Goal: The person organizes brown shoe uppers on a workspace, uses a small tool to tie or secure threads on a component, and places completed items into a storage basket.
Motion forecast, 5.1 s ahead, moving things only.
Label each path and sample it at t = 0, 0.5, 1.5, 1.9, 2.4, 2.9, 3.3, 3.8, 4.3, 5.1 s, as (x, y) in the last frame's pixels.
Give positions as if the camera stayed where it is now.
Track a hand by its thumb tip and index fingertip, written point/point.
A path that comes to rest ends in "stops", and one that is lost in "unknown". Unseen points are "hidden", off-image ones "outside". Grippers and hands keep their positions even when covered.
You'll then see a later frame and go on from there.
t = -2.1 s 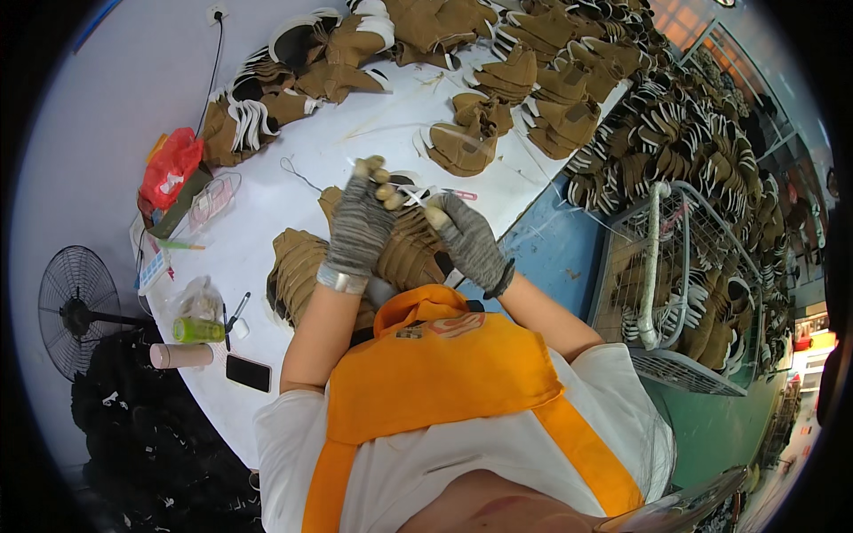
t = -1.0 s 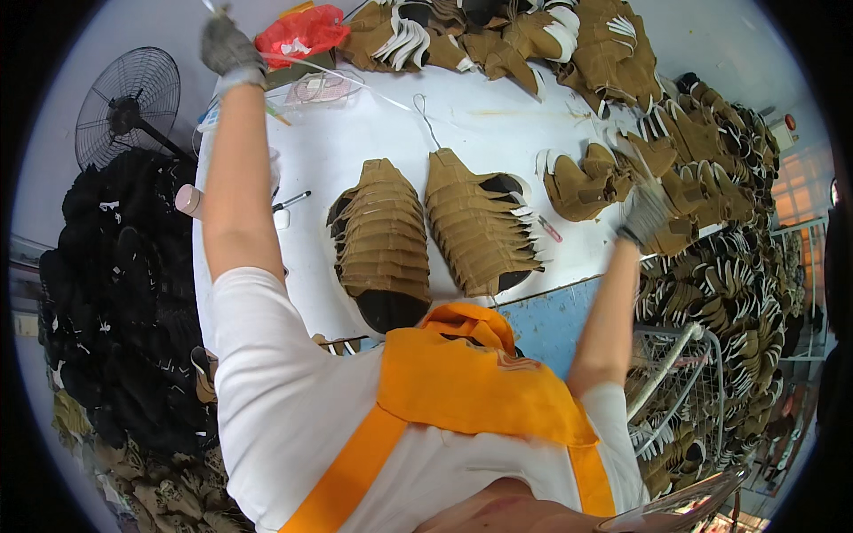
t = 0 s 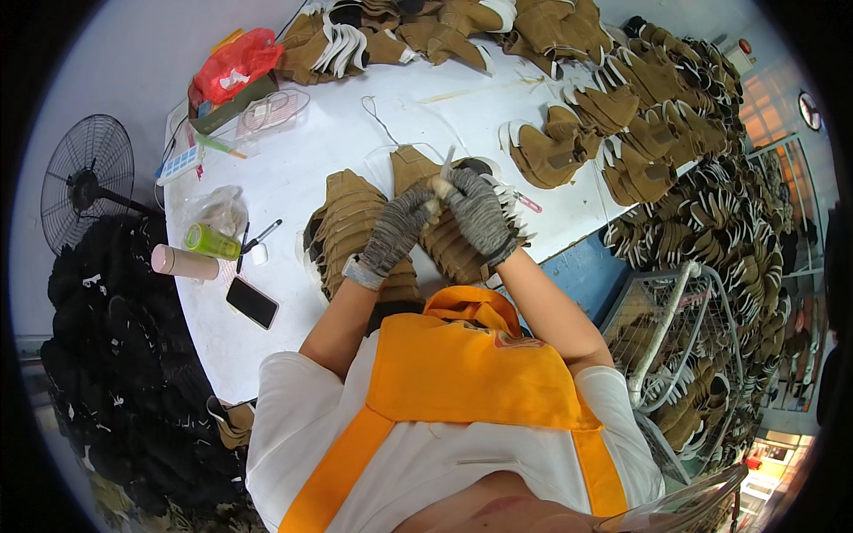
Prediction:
looped wire threading tool: (381, 124) (381, 124) (381, 124) (381, 124) (381, 124) (379, 124) (374, 125) (370, 107) (373, 113) (382, 120)
long white string: (440, 171) (404, 196) (478, 175) (473, 175) (473, 175) (461, 177) (471, 173) (458, 169) (445, 158) (329, 139)
left hand: (435, 203)/(438, 200) (373, 128)/(395, 131) (354, 117)/(347, 117) (354, 138)/(355, 150) (368, 127)/(361, 116) (372, 122)/(378, 114) (379, 117)/(382, 133) (385, 118)/(384, 130) (405, 137)/(398, 127) (395, 136)/(384, 121)
right hand: (433, 186)/(432, 186) (425, 240)/(429, 196) (497, 335)/(496, 336) (500, 333)/(498, 335) (502, 335)/(501, 337) (501, 337)/(500, 341) (503, 340)/(502, 344) (503, 344)/(502, 348) (503, 343)/(502, 348) (494, 327)/(493, 333)

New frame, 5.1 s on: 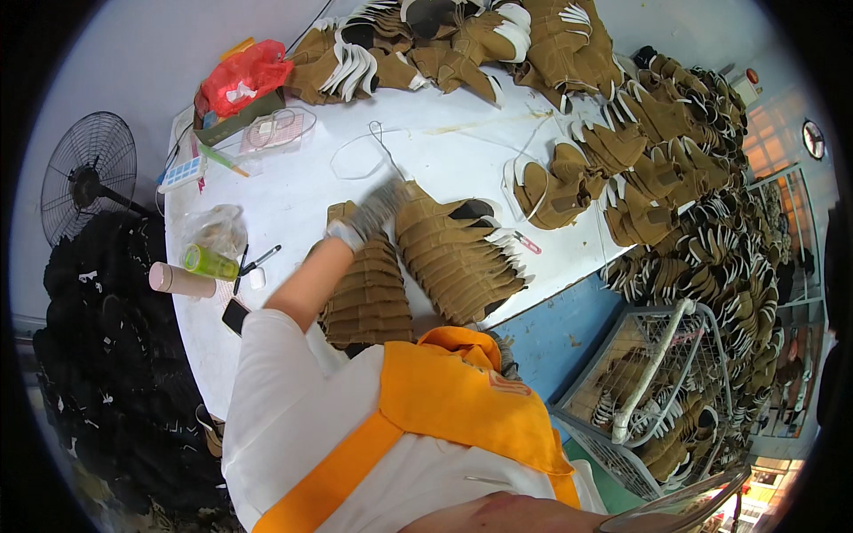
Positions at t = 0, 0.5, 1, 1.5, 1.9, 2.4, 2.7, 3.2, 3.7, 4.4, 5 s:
looped wire threading tool: (388, 152) (400, 177) (456, 284) (514, 401) (484, 406) (435, 360) (433, 343) (429, 343) (323, 201) (322, 189) (317, 185)
long white string: (333, 160) (381, 134) (446, 136) (473, 326) (457, 331) (434, 328) (457, 165) (455, 165) (459, 167) (442, 171) (445, 173)
left hand: (401, 175)/(390, 156) (468, 307)/(472, 257) (467, 304)/(473, 257) (465, 303)/(472, 255) (362, 335)/(360, 281) (384, 330)/(359, 276) (382, 298)/(361, 275) (388, 303)/(364, 277) (359, 281)/(346, 262) (330, 217)/(332, 213) (335, 207)/(327, 210)
right hand: (486, 363)/(485, 369) (502, 378)/(501, 384) (514, 394)/(512, 400) (563, 467)/(563, 467) (556, 474)/(555, 476) (536, 434)/(536, 430) (473, 398)/(467, 389) (456, 384)/(449, 371) (445, 375)/(436, 358) (427, 364)/(415, 345) (424, 359)/(422, 338)

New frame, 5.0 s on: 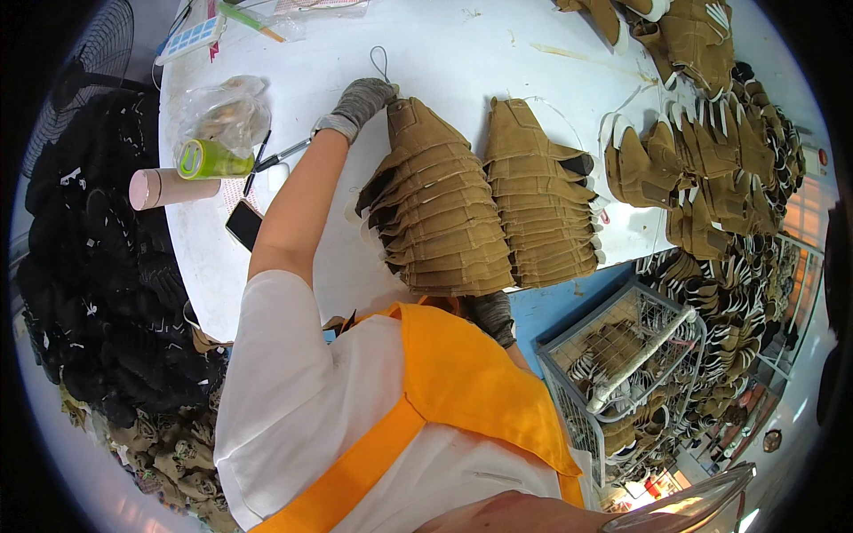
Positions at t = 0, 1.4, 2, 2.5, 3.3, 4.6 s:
looped wire threading tool: (381, 67) (383, 67) (374, 69) (384, 63) (391, 82) hidden
long white string: (553, 107) (555, 108) (552, 105) (401, 89) (392, 103) hidden
left hand: (398, 98)/(385, 99) (403, 85)/(382, 95) (390, 85)/(380, 99) (391, 82)/(386, 91) (382, 84)/(372, 87) (407, 93)/(399, 93)
right hand: (463, 302)/(468, 279) (465, 292)/(466, 279) (467, 293)/(469, 278) (465, 301)/(464, 280) (478, 319)/(482, 297) (503, 351)/(501, 339)

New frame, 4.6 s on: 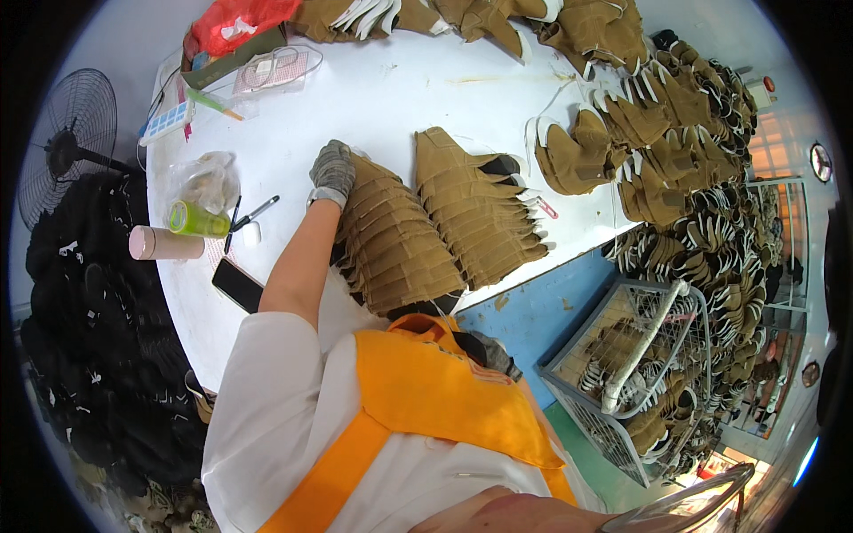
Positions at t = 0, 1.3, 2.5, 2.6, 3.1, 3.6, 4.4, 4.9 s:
stack of brown shoe uppers with white edges: (477, 213) (477, 213) (477, 213) (477, 213) (477, 213) (477, 213) (468, 196) (483, 203)
stack of brown shoe uppers: (391, 237) (391, 253) (372, 260) (377, 254) (390, 235) (394, 229) (387, 217) (413, 212)
looped wire threading tool: hidden (554, 403) (495, 102) stops
long white string: hidden (346, 165) (332, 168) (338, 159) (347, 141) (387, 123) (394, 127) (423, 130)
left hand: (345, 147)/(340, 149) (334, 160)/(330, 162) (320, 170)/(319, 173) (326, 162)/(326, 165) (338, 147)/(343, 150) (373, 130)/(378, 131) (382, 126)/(382, 136) (415, 114)/(420, 119)
right hand: (490, 368)/(486, 357) (567, 432)/(560, 440) (520, 138)/(516, 138) (512, 131)/(511, 129) (442, 107)/(432, 104) (360, 110)/(356, 111) (418, 123)/(423, 124) (423, 142)/(420, 134)

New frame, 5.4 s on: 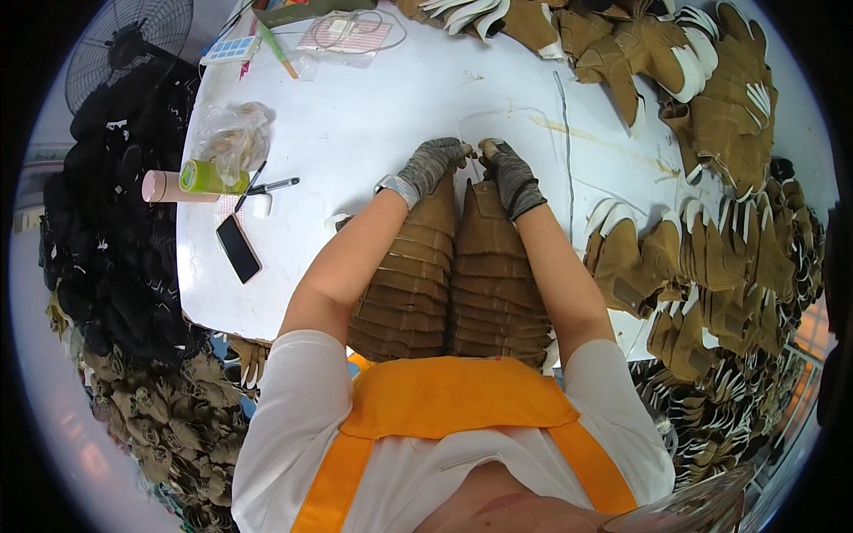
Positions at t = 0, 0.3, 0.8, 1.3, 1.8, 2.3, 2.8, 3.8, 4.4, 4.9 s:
long white string: (473, 163) (488, 166) (520, 157) (518, 158) (517, 157) (519, 159) (522, 159) (483, 154) (474, 168) (500, 121)
left hand: (468, 148)/(470, 156) (463, 172)/(460, 171) (471, 197)/(473, 180) (471, 195)/(471, 177) (465, 189)/(463, 181) (465, 188)/(461, 182) (469, 187)/(468, 181) (471, 158)/(467, 164) (461, 164)/(455, 157) (467, 158)/(460, 158)
right hand: (486, 143)/(479, 143) (509, 152)/(502, 150) (426, 219)/(441, 186) (408, 224)/(421, 198) (410, 227)/(422, 198) (412, 228)/(420, 198) (442, 213)/(453, 190) (498, 137)/(493, 144) (487, 164)/(481, 160) (485, 140)/(487, 129)

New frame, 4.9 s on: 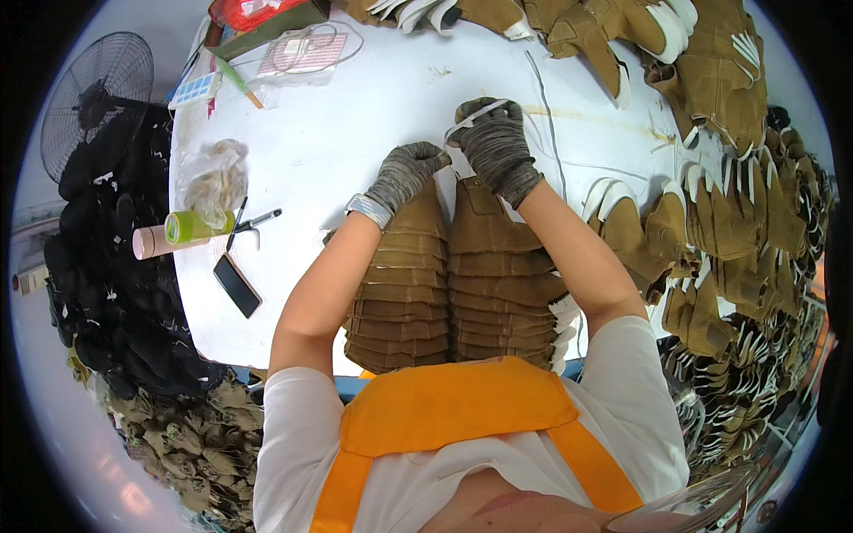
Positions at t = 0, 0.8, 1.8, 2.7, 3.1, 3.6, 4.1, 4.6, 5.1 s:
long white string: (473, 117) (445, 149) (447, 148) (437, 142) (440, 146) (455, 157) (471, 148) (469, 149) (448, 142)
left hand: (445, 162)/(439, 162) (439, 157)/(439, 157) (430, 161)/(434, 157) (438, 117)/(440, 121) (463, 102)/(462, 109) (444, 155)/(446, 146) (461, 154)/(460, 151) (457, 161)/(457, 158) (448, 148)/(444, 151)
right hand: (459, 141)/(459, 129) (445, 148)/(448, 151) (455, 156)/(454, 153) (453, 151)/(454, 153) (448, 160)/(449, 156) (462, 146)/(460, 149) (473, 150)/(471, 140) (473, 123)/(462, 129) (455, 163)/(454, 150)

